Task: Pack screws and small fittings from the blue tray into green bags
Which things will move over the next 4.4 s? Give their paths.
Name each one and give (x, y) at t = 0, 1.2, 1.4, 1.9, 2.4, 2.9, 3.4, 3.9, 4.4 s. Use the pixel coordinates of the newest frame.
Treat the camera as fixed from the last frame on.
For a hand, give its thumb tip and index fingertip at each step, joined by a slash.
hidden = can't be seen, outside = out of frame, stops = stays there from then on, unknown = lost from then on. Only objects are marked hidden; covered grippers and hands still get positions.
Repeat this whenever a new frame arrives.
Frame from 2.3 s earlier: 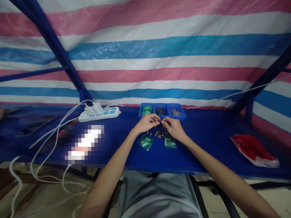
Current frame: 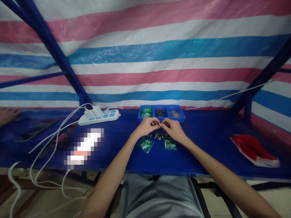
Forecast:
small black fitting: (160, 124) (163, 122) (166, 121) hidden hidden hidden hidden hidden hidden
small black fitting: hidden hidden hidden hidden hidden (163, 133) (162, 130) (161, 126) (160, 125)
left hand: (162, 126)/(161, 126) (158, 117)/(157, 124) (153, 114)/(156, 123) (155, 117)/(155, 121) (157, 125)/(157, 127) (157, 126)/(157, 128) (157, 126)/(158, 127) stops
right hand: (161, 124)/(161, 126) (163, 122)/(164, 122) (164, 121)/(167, 120) (167, 115)/(166, 111) (164, 135)/(163, 133) (166, 134)/(163, 135) (163, 130)/(162, 131) (162, 126)/(161, 126) (162, 126)/(161, 124)

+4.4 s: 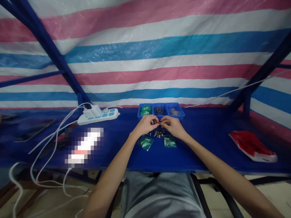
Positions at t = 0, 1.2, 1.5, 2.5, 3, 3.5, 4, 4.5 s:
small black fitting: (160, 124) (161, 122) (161, 122) (161, 122) (165, 120) hidden hidden hidden
left hand: (159, 124)/(159, 125) (161, 122)/(162, 124) (161, 122)/(160, 125) (161, 123)/(161, 126) (160, 120)/(159, 120) (156, 119)/(157, 119) (156, 122)/(157, 122) (156, 122)/(158, 122)
right hand: (161, 124)/(161, 122) (162, 121)/(162, 122) (162, 123)/(160, 122) (161, 121)/(161, 123) (165, 118)/(166, 118) (164, 121)/(163, 120) (164, 132)/(163, 132) (165, 130)/(161, 130)

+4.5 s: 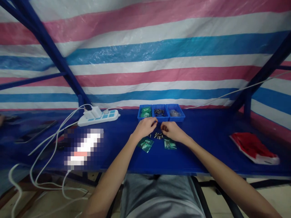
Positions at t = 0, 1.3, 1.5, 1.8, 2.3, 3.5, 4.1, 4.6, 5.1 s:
small black fitting: (162, 130) (159, 124) stops
left hand: (156, 123)/(158, 124) (157, 124)/(158, 124) (157, 125)/(159, 125) (158, 126)/(159, 126) (160, 126)/(160, 126) (160, 125)/(161, 124) (160, 122)/(161, 123) (160, 125)/(161, 124) (162, 125)/(162, 127)
right hand: (165, 131)/(162, 131) (163, 126)/(160, 126) (162, 126)/(160, 126) (161, 126)/(160, 126) (162, 125)/(159, 125) (162, 123)/(161, 128) (161, 125)/(160, 128) (161, 123)/(162, 124) (162, 123)/(160, 123)

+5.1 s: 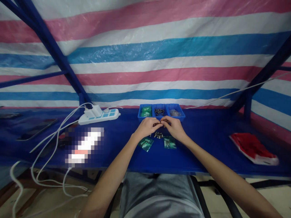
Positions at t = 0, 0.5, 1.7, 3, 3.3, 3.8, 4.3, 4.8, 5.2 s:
left hand: (162, 125)/(162, 127) (161, 121)/(161, 122) (161, 124)/(162, 122) (158, 123)/(159, 119) (156, 121)/(157, 118) (155, 122)/(156, 121) (153, 132)/(152, 127) (151, 142)/(151, 133) (155, 135)/(154, 133)
right hand: (162, 122)/(161, 123) (160, 124)/(160, 125) (162, 121)/(162, 124) (161, 124)/(163, 122) (164, 118)/(163, 110) (160, 130)/(160, 129) (164, 143)/(162, 133) (159, 140)/(155, 132) (158, 137)/(156, 133)

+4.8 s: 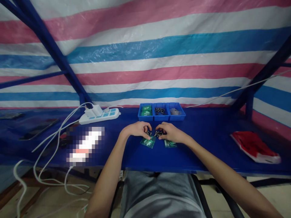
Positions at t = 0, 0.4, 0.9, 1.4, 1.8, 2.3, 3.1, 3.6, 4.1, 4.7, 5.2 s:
left hand: (151, 141)/(151, 132) (156, 134)/(154, 132) (157, 132)/(157, 129) (155, 133)/(153, 130) (153, 133)/(152, 129) (154, 132)/(154, 129) (156, 124)/(156, 122) (158, 125)/(158, 122) (159, 125)/(159, 124) (158, 122)/(159, 126) (160, 125)/(160, 127)
right hand: (159, 139)/(156, 131) (158, 137)/(156, 132) (160, 133)/(158, 130) (163, 135)/(161, 131) (161, 133)/(161, 130) (161, 130)/(161, 129) (160, 127)/(159, 125) (159, 127)/(159, 127) (161, 125)/(159, 125) stops

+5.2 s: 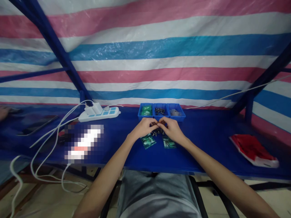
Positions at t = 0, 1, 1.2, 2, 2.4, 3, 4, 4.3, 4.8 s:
small black fitting: (158, 124) (158, 123) (159, 122) (160, 121) (160, 120) (159, 122) (162, 121) (164, 115) hidden
left hand: (160, 125)/(160, 127) (160, 123)/(158, 122) (158, 121)/(160, 121) (159, 122)/(162, 120) (159, 121)/(162, 119) (158, 124)/(158, 123) (160, 126)/(162, 124) (159, 125)/(163, 116) (155, 126)/(157, 124)
right hand: (159, 124)/(159, 125) (159, 124)/(157, 124) (159, 123)/(159, 125) (160, 121)/(159, 125) (161, 120)/(159, 124) (159, 123)/(158, 125) (161, 120)/(164, 123) (165, 115)/(165, 113) (161, 125)/(160, 126)

